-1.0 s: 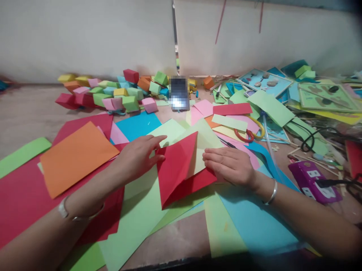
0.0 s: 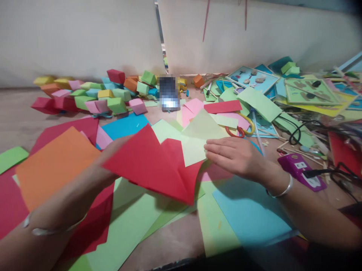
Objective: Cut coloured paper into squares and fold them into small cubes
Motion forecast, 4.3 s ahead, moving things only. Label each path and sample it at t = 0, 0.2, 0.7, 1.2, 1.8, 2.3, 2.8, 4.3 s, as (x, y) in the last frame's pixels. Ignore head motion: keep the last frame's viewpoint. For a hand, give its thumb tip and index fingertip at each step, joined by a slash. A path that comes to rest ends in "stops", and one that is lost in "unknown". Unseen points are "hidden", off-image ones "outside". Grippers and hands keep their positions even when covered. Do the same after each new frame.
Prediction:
red paper square: (148, 164) (174, 158) (168, 171) (171, 157) (182, 146) (184, 150) (184, 151) (175, 150)
small pale green paper square: (199, 137) (213, 128) (185, 141) (186, 132) (198, 137) (200, 140) stops
craft knife: (222, 143) (222, 143) (222, 143) (222, 143) (222, 143) (220, 141) (229, 136) (222, 159)
left hand: (154, 148)/(153, 146) (160, 150)/(157, 146) (163, 158)/(161, 152) (164, 149)/(152, 146) (195, 169)/(191, 129) (191, 163)/(178, 121) (189, 156)/(179, 122) (195, 169)/(199, 148)
right hand: (213, 154)/(208, 159) (216, 152)/(211, 157) (197, 167)/(186, 165) (197, 156)/(193, 156) (196, 160)/(194, 149) (233, 144)/(232, 147) (252, 135)/(245, 139) (231, 157)/(228, 164)

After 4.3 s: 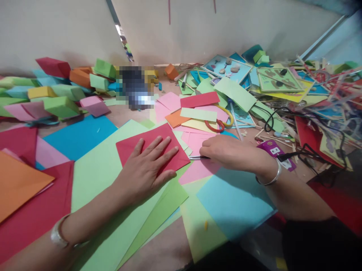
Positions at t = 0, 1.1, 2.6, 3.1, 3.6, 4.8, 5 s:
craft knife: (203, 157) (203, 153) (202, 155) (201, 156) (202, 157) (191, 168) (188, 169)
left hand: (175, 172)/(178, 148) (176, 167)/(175, 145) (176, 165)/(176, 147) (173, 162)/(176, 147) (175, 162)/(178, 148) (175, 163)/(178, 148) (169, 160)/(175, 148)
right hand: (212, 152)/(210, 160) (200, 146)/(201, 152) (204, 154)/(200, 154) (207, 153)/(203, 158) (212, 154)/(208, 159) (197, 167)/(192, 170) (195, 171)/(198, 174)

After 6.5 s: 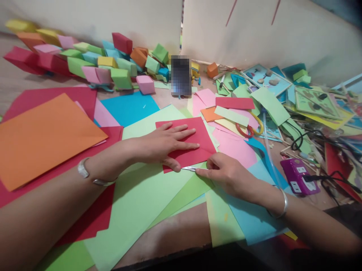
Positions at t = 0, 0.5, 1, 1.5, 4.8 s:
craft knife: (192, 169) (188, 171) (182, 173) (230, 133) (242, 149)
left hand: (181, 169)/(197, 147) (171, 169)/(194, 151) (167, 160)/(184, 148) (167, 162)/(184, 149) unknown
right hand: (197, 168)/(211, 173) (199, 176)/(197, 176) (186, 178)/(194, 180) (238, 141)/(228, 137) (200, 160)/(194, 158)

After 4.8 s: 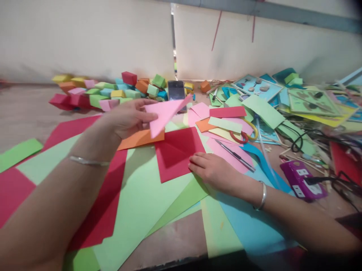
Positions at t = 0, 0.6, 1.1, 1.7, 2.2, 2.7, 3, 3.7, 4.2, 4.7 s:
red paper square: (180, 153) (180, 153) (180, 153) (180, 153) (180, 153) (180, 153) (183, 148) (185, 140) (200, 122) (197, 122)
pink paper square: hidden (174, 150) (169, 155) (164, 160) (157, 151) (144, 191) (144, 192) (149, 200) (166, 164) (171, 162)
right hand: (195, 169)/(191, 167) (195, 168)/(191, 168) (196, 167)/(191, 167) (196, 168)/(191, 167) (196, 167)/(192, 169) (197, 168)/(193, 171) (205, 150)/(197, 149) (203, 144)/(205, 149) (214, 124)/(220, 131) (214, 127)/(215, 133)

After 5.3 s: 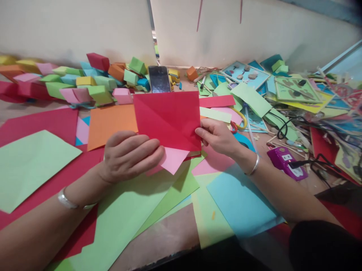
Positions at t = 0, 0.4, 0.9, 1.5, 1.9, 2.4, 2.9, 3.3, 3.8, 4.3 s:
red paper square: (169, 120) (181, 133) (176, 132) (177, 130) (174, 127) (177, 132) stops
craft knife: (225, 146) (225, 146) (225, 146) (225, 146) (225, 146) (218, 141) (213, 144) (202, 157) (199, 158) (196, 161)
pink paper square: (169, 160) (168, 153) (168, 149) (166, 144) (165, 141) (164, 146) stops
left hand: (155, 147)/(160, 155) (166, 140)/(171, 123) (173, 170)/(183, 148) (177, 166)/(180, 135) (179, 159)/(186, 137) (178, 161)/(181, 148) (173, 157)/(181, 146) (174, 155)/(181, 148) (173, 157)/(184, 143) (174, 157)/(184, 143)
right hand: (196, 130)/(202, 137) (191, 144)/(197, 143) (193, 139)/(199, 146) (192, 138)/(196, 144) (189, 135)/(191, 141) (228, 144)/(230, 145) (225, 148)/(221, 150) (219, 157)/(208, 160) (201, 159)/(212, 165) (200, 166)/(202, 167)

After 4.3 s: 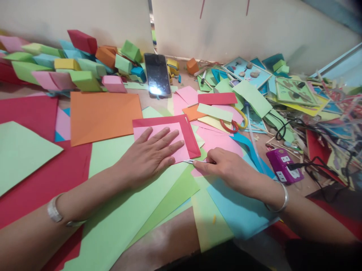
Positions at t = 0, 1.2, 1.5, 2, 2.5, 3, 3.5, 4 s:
craft knife: (197, 162) (177, 169) (166, 173) (142, 187) (189, 155) (217, 136) (217, 136) (216, 134)
orange paper square: (105, 117) (105, 117) (105, 117) (105, 117) (105, 117) (105, 116) (82, 93) (172, 137)
left hand: (173, 157)/(184, 142) (159, 155)/(174, 147) (159, 156)/(174, 147) (160, 155)/(174, 147) (119, 131)/(123, 112) (106, 119)/(109, 125) (71, 94)/(99, 96) (140, 134)/(150, 140)
right hand: (201, 167)/(202, 168) (190, 174)/(178, 170) (180, 179)/(171, 177) (168, 188)/(154, 183) (191, 153)/(181, 148) (180, 165)/(170, 162) (179, 165)/(173, 161) (224, 139)/(222, 140)

